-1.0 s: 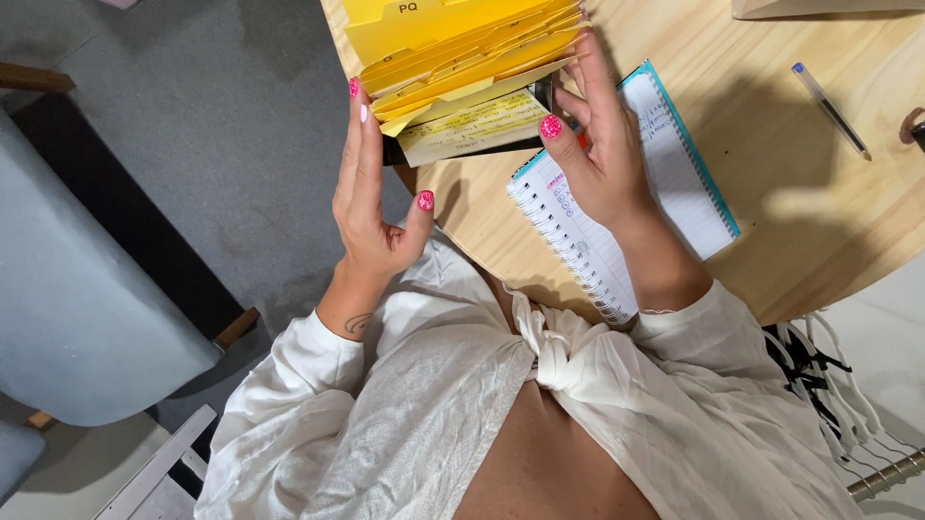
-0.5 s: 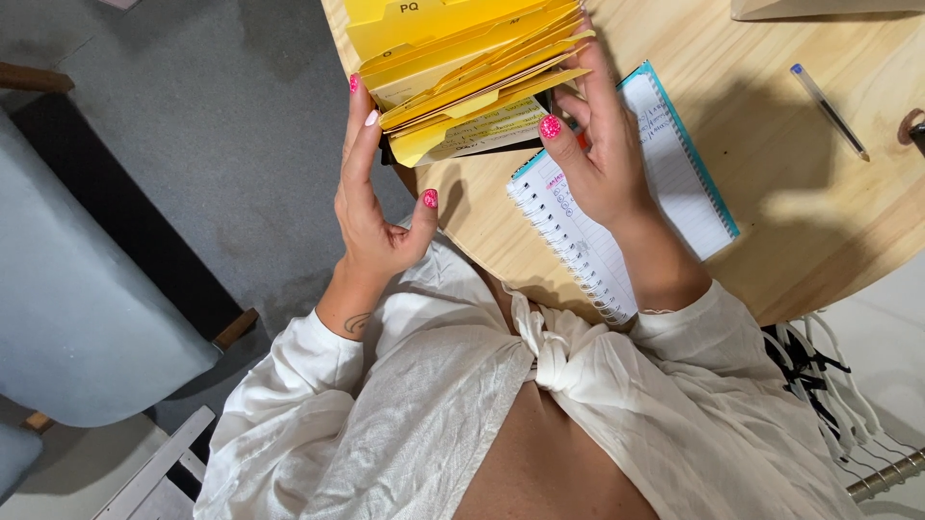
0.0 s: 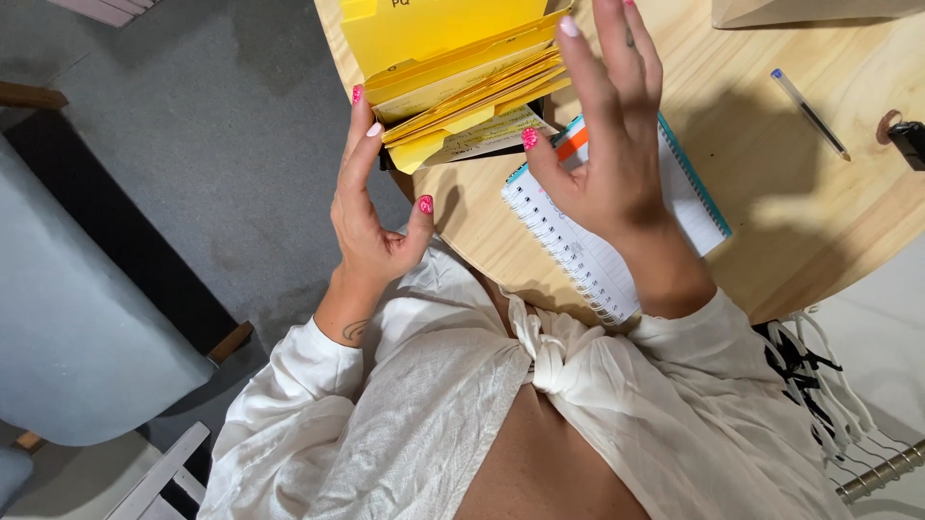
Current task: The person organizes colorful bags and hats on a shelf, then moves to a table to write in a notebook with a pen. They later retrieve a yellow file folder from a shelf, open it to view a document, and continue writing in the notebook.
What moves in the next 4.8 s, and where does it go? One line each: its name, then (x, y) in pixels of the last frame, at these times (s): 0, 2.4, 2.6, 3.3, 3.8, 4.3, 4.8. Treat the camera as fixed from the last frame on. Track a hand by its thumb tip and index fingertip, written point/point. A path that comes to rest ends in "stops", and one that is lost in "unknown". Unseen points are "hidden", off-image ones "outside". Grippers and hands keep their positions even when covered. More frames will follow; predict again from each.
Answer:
yellow index file with tabbed dividers: (460, 75) (455, 122) (460, 115) (464, 82) (473, 93) (448, 111) (489, 162)
white index card with green and yellow highlights: hidden (524, 44) (570, 20) outside (682, 1) outside outside
white index card with blue-highlighted heading: hidden (450, 55) (450, 55) (450, 55) (479, 67) (457, 69) (463, 63)
left hand: (420, 194)/(378, 132) (343, 172)/(363, 127) (345, 170)/(362, 129) (360, 73)/(355, 53) (408, 57)/(403, 57) (400, 59)/(388, 54) (393, 22)/(373, 26)
right hand: (536, 118)/(568, 36) outside/(629, 5) outside outside outside outside outside

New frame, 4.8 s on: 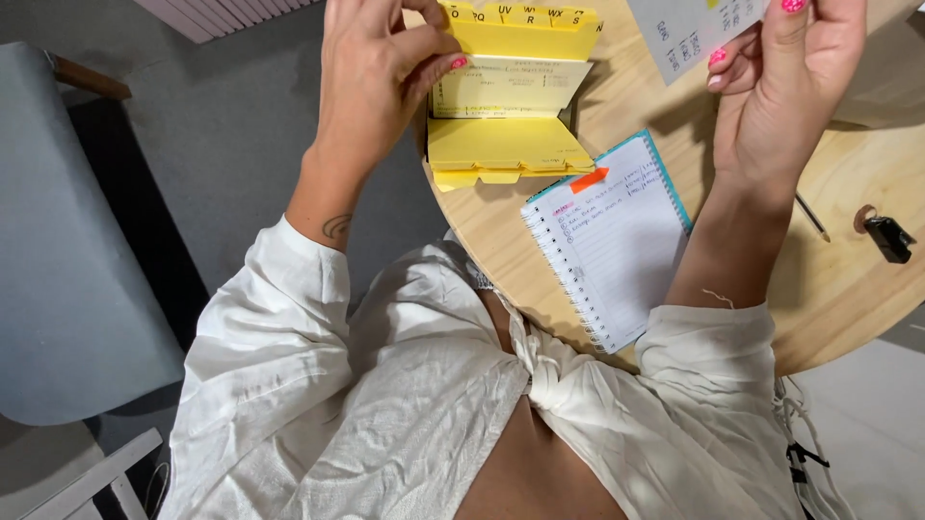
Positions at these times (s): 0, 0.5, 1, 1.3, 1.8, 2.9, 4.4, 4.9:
white index card with green and yellow highlights: (697, 29) (554, 77) (549, 102) (549, 102) hidden hidden hidden hidden
white index card with blue-highlighted heading: (509, 87) (430, 77) (460, 118) (563, 186) (618, 251) (603, 247) stops
clear ballpoint pen with blue end: (807, 211) (807, 211) (807, 211) (807, 211) (807, 211) (707, 280) stops
left hand: (464, 42)/(448, 44) (329, 27)/(322, 50) (368, 86)/(366, 107) (490, 162)/(485, 164) (643, 368)/(637, 288) (637, 338)/(632, 281) stops
right hand: outside (611, 50)/(612, 47) (618, 94)/(610, 80) (633, 196)/(643, 183) (718, 214)/(748, 213) (638, 255)/(645, 254) (643, 253)/(651, 250) (642, 255)/(653, 248)

